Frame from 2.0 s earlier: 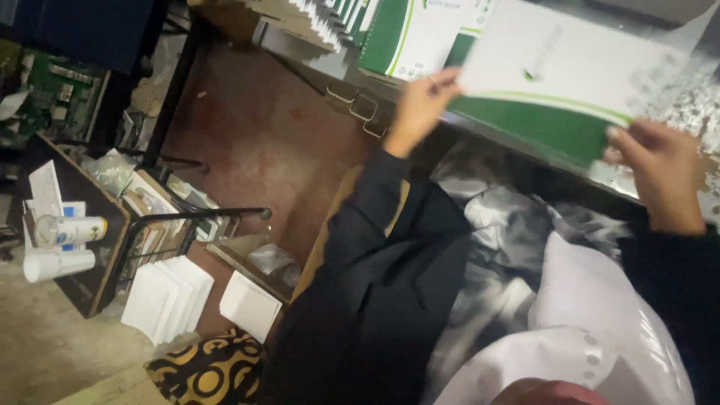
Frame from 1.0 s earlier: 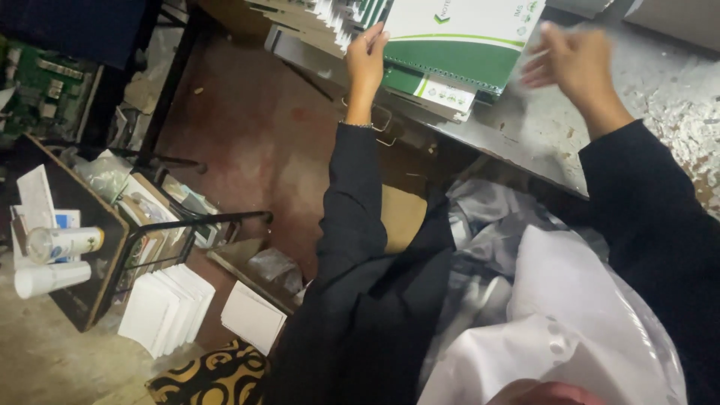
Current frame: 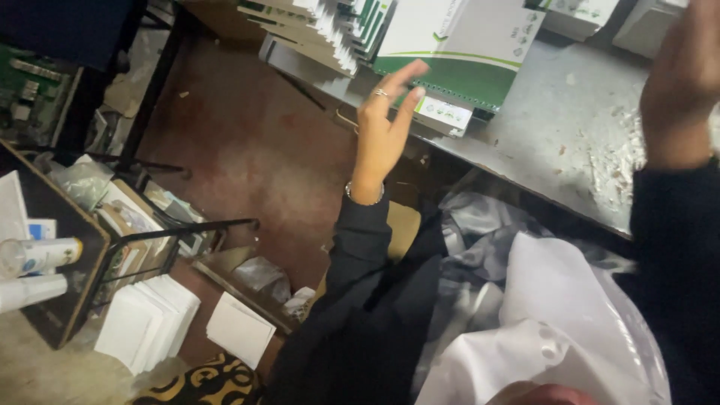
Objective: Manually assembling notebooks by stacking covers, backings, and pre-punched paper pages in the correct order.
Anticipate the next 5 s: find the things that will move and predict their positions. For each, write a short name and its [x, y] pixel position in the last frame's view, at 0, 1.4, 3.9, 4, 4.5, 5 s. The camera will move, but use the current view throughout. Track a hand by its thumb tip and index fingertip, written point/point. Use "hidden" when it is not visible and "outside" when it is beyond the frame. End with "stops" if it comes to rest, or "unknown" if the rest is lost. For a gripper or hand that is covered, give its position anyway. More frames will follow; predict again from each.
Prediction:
stack of punched pages: hidden hidden outside outside [627, 252] [645, 232]
left hand: [420, 91]/[424, 63] [515, 193]/[504, 165] [649, 183]/[673, 186] [647, 172]/[679, 177] [573, 248]/[574, 223] [589, 227]/[591, 207]

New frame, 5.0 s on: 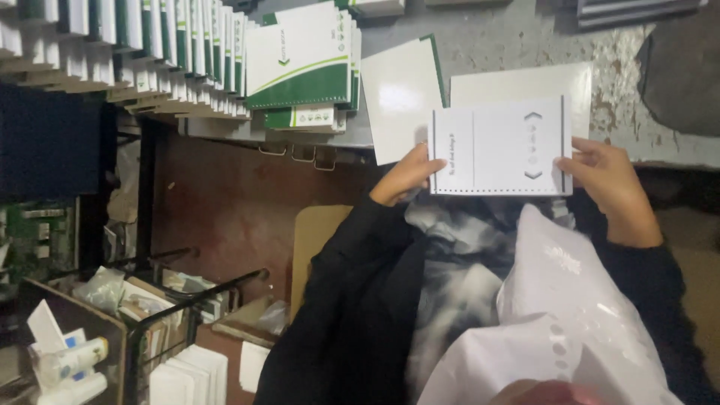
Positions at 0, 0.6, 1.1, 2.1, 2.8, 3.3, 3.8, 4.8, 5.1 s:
stack of punched pages: [501, 149] [530, 122] [530, 123] [526, 113] stops
left hand: [447, 164]/[453, 147] [454, 135]/[457, 116] [457, 135]/[458, 113] [464, 128]/[453, 114] [456, 134]/[452, 124] [454, 132]/[452, 122] [454, 133]/[452, 122] [455, 134]/[452, 123] [459, 142]/[450, 125]
right hand: [558, 164]/[573, 143] [586, 138]/[590, 135] [575, 147]/[589, 116] [579, 134]/[589, 123] [597, 120]/[610, 155] [588, 122]/[609, 154] [594, 123]/[607, 154] [595, 127]/[603, 157] [581, 145]/[589, 131]

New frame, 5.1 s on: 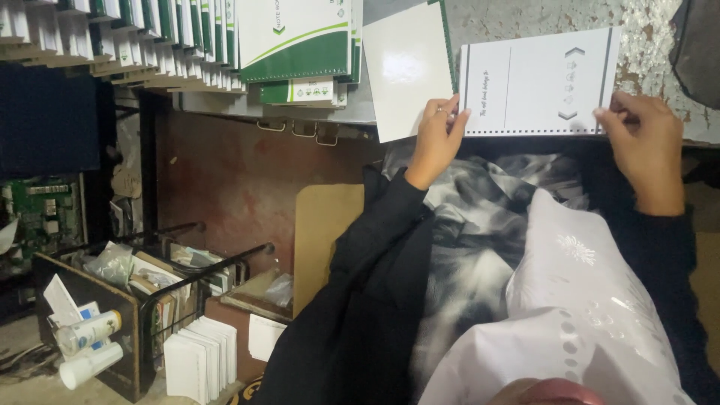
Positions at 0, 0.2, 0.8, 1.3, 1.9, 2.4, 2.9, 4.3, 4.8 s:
green and white front cover: [408, 70] [408, 70] [408, 70] [408, 70] [408, 75] [390, 128] [352, 103] [481, 81] [547, 69]
left hand: [465, 113]/[456, 94] [474, 136]/[455, 101] [473, 139]/[457, 101] [449, 129]/[440, 120] [393, 135]/[394, 140] [366, 179]/[369, 182] [337, 194]/[343, 194] [424, 117]/[411, 104] [480, 129]/[454, 89]
right hand: [599, 116]/[609, 99] [584, 146]/[612, 100] [589, 138]/[611, 102] [589, 139]/[611, 102] [591, 135]/[613, 98] [594, 132]/[625, 91] [556, 133]/[500, 147] [570, 145]/[557, 117] [626, 98]/[637, 80]

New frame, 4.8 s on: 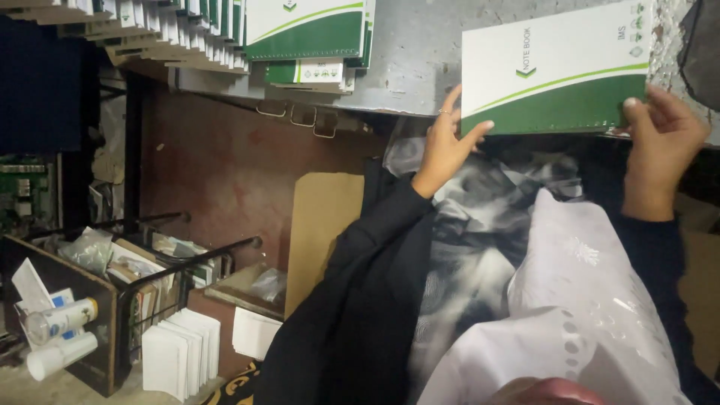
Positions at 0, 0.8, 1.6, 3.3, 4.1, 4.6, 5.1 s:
green and white front cover: [555, 70] [543, 82] [542, 83] [548, 90] [340, 50] [288, 32] [288, 32]
left hand: [488, 125]/[463, 84] [475, 122]/[459, 95] [476, 127]/[472, 131] [457, 111]/[458, 84] [254, 83]/[291, 69] [248, 81]/[256, 80] [252, 80]/[259, 86]
right hand: [629, 101]/[641, 85] [609, 111]/[614, 101] [616, 116]/[652, 89] [570, 130]/[578, 63] [366, 68]/[372, 66] [287, 34]/[289, 31] [323, 20]/[324, 19]

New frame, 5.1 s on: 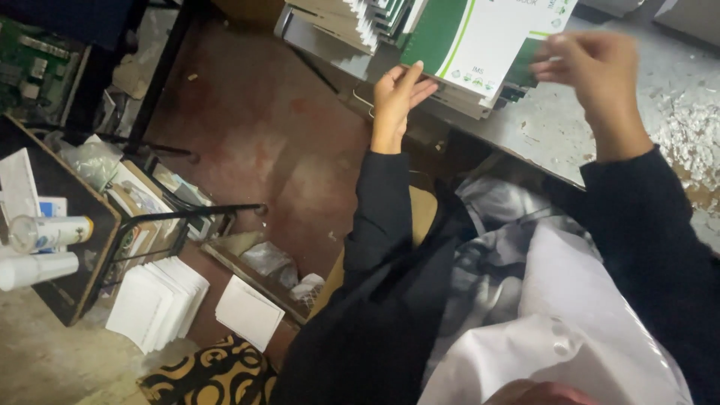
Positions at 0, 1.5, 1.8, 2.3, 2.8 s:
left hand: [419, 63]/[418, 72] [419, 64]/[419, 67] [418, 65]/[415, 68] [420, 66]/[404, 60] [418, 65]/[396, 51]
right hand: [556, 37]/[548, 36] [540, 62]/[542, 79] [539, 63]/[542, 80] [541, 65]/[542, 81] [552, 63]/[559, 62]

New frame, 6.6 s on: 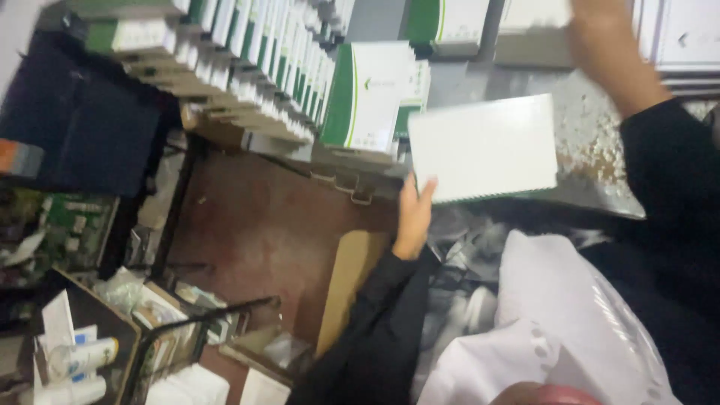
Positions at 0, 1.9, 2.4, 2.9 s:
white punched backing sheet: [538, 11] [593, 165] [585, 171] [585, 166]
stack of punched pages: [686, 32] outside outside outside
left hand: [433, 179]/[430, 167] [543, 195]/[553, 175] [536, 203]/[548, 181] [540, 196]/[546, 189]
right hand: [586, 29]/[572, 5] [677, 71]/[690, 66] unknown

